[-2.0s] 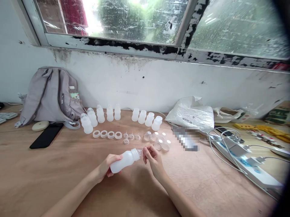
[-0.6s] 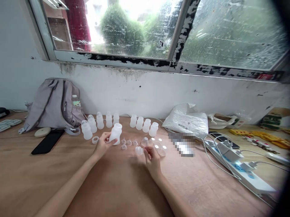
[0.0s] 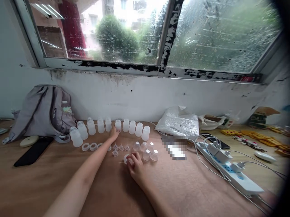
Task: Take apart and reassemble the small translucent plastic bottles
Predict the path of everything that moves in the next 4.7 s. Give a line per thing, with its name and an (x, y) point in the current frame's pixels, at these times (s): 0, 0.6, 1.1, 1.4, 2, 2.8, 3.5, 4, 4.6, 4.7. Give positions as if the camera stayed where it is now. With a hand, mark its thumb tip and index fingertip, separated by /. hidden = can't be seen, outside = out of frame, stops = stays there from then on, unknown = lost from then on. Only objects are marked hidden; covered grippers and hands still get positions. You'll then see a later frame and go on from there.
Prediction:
translucent bottle body: (108, 125) (108, 125) (108, 125) (108, 125) (108, 125) (108, 125) (108, 125) (109, 125) (108, 151) (110, 157)
white screw ring: (127, 159) (128, 159) (120, 161) (114, 169) (97, 155) (80, 155) stops
white screw ring: (108, 121) (108, 121) (108, 121) (108, 121) (108, 121) (108, 121) (108, 121) (104, 129) (96, 145) (98, 149)
clear silicone nipple: (130, 160) (130, 159) (124, 161) (118, 169) (128, 161) (121, 153) stops
clear dome cap: (108, 118) (108, 118) (108, 118) (108, 118) (108, 118) (108, 118) (108, 118) (102, 127) (92, 145) (93, 147)
left hand: (120, 130)/(117, 127) (121, 127)/(116, 124) (117, 165)/(120, 154) (114, 173)/(118, 162) (100, 158)/(100, 150) (84, 155)/(79, 152) (107, 134)/(108, 130) (111, 122)/(112, 117) (93, 145)/(91, 138) (95, 147)/(94, 140)
right hand: (130, 161)/(126, 160) (129, 160)/(126, 153) (124, 163)/(124, 161) (120, 170)/(118, 168) (128, 163)/(127, 158) (123, 155)/(121, 152) (130, 157)/(129, 158) stops

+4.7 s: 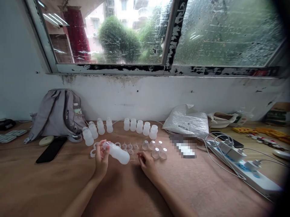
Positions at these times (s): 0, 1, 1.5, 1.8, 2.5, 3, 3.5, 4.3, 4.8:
translucent bottle body: (121, 155) (126, 174) (130, 180) (130, 182) (132, 175) (127, 171) (127, 170) (129, 171) (132, 187)
white screw ring: (110, 148) (135, 165) (139, 169) (142, 170) (140, 167) (135, 164) (135, 163) (137, 164) (142, 169)
clear silicone nipple: (106, 145) (139, 161) hidden hidden hidden (139, 161) (138, 161) (140, 161) (145, 164)
clear dome cap: (106, 145) (140, 161) (142, 165) (145, 166) (144, 164) (147, 155) stops
left hand: (108, 145)/(106, 139) (130, 173)/(129, 160) (134, 174)/(134, 168) (131, 167)/(136, 173) (132, 179)/(134, 164) (127, 174)/(132, 164) (126, 174)/(130, 162) (131, 175)/(130, 160) (133, 175)/(140, 179)

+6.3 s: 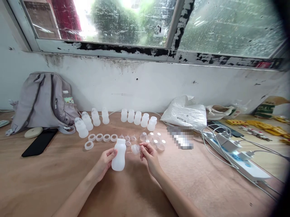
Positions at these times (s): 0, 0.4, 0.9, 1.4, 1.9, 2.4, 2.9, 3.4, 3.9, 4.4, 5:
translucent bottle body: (119, 156) (117, 123) (116, 117) stops
white screw ring: (135, 149) (132, 158) (133, 160) (133, 159) (132, 159) (132, 160) (128, 161) (127, 162) (124, 166) (122, 165) (100, 147)
clear silicone nipple: (140, 148) (133, 156) (133, 158) (133, 158) (132, 158) (132, 157) (129, 158) (129, 159) (127, 164) (126, 163) (135, 150)
left hand: (118, 150)/(123, 150) (119, 126)/(114, 120) (118, 119)/(114, 115) (119, 116)/(114, 111) (118, 122)/(115, 116) (120, 120)/(119, 116) (118, 160)/(123, 151) (121, 167)/(125, 156) (124, 172)/(127, 158) (123, 170)/(125, 158) (103, 149)/(100, 143)
right hand: (142, 146)/(140, 146) (135, 153)/(133, 155) (131, 160)/(130, 156) (130, 159)/(130, 156) (130, 160)/(130, 156) (130, 160)/(130, 156) (130, 158)/(129, 160) (130, 158)/(130, 162) (128, 162)/(128, 166) (128, 163)/(125, 164) (136, 152)/(135, 148)

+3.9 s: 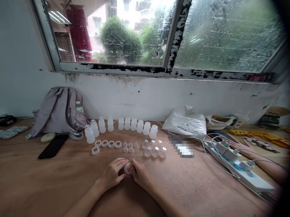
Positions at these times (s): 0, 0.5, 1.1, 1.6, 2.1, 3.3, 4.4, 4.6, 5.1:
translucent bottle body: (111, 125) (111, 125) (111, 125) (111, 125) (111, 125) (112, 127) (127, 167) (128, 165) (129, 161)
white screw ring: (128, 168) (126, 167) (107, 152) (103, 151) stops
white screw ring: (110, 121) (110, 121) (110, 121) (110, 121) (110, 121) hidden (132, 157) (133, 156) (135, 154)
clear silicone nipple: (130, 168) (129, 167) (137, 156) (136, 150) (136, 150) (139, 150) hidden hidden hidden
clear dome cap: (110, 118) (110, 118) (110, 118) (110, 118) (110, 118) hidden (134, 153) (135, 152) (138, 150)
left hand: (127, 176)/(130, 162) (127, 173)/(129, 162) (108, 154)/(106, 148) (105, 152)/(101, 144) (105, 151)/(102, 143) (116, 126)/(116, 121) (131, 172)/(130, 158) (131, 170)/(130, 155) (132, 169)/(133, 157)
right hand: (131, 166)/(131, 170) (131, 167)/(128, 168) (138, 157)/(137, 154) (138, 152)/(137, 147) (139, 151)/(137, 146) (139, 152)/(138, 147) (135, 153)/(131, 150) (137, 151)/(133, 147) (140, 148)/(135, 148)

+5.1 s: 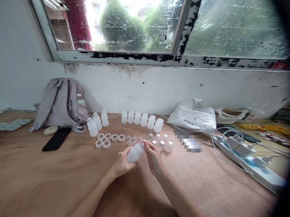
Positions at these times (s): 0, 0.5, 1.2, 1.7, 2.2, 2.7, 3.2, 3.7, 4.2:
translucent bottle body: (134, 154) (124, 166) (119, 153) (124, 150) (130, 161) (125, 160) (128, 164) (130, 160) (117, 125)
white screw ring: (139, 148) (134, 153) (120, 140) (126, 143) (136, 153) (129, 144) (135, 150) (140, 145) (138, 149)
clear silicone nipple: (142, 144) (138, 148) (120, 134) (128, 137) (138, 149) (130, 137) (138, 144) (143, 142) (141, 147)
clear dome cap: (143, 144) (149, 138) (173, 156) stops
left hand: (137, 163)/(137, 151) (125, 160)/(137, 157) (121, 147)/(125, 144) (129, 155)/(126, 149) (135, 168)/(134, 159) (130, 159)/(134, 152) (127, 150)/(137, 158) (126, 151)/(136, 156) (120, 126)/(117, 124)
right hand: (145, 142)/(141, 142) (156, 134)/(147, 133) (172, 154)/(173, 151) (144, 154)/(145, 150) (130, 149)/(137, 154) (136, 144)/(136, 146) (139, 142)/(138, 144) (144, 139)/(140, 139) (142, 142)/(139, 145)

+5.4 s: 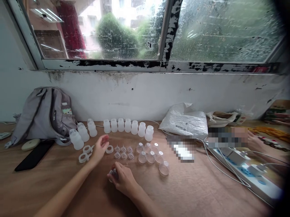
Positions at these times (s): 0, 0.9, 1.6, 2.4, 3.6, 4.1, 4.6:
translucent bottle with cap: (92, 128) (92, 128) (92, 128) (92, 128) (96, 129) (106, 172) (113, 172)
white screw ring: (113, 175) (107, 170) (98, 159) (97, 157) stops
clear silicone nipple: (115, 172) (114, 167) (118, 164) (117, 162) (116, 162) (115, 163) hidden
left hand: (108, 141)/(107, 136) (111, 174)/(112, 166) (101, 162)/(101, 154) (101, 160)/(102, 149) (96, 125)/(95, 120) (104, 169)/(106, 157) (117, 177)/(116, 161)
right hand: (110, 176)/(112, 171) (115, 166)/(113, 166) (119, 166)/(118, 163) (119, 164)/(118, 163) (120, 164)/(118, 163) (121, 160)/(119, 160) (124, 158)/(120, 156)

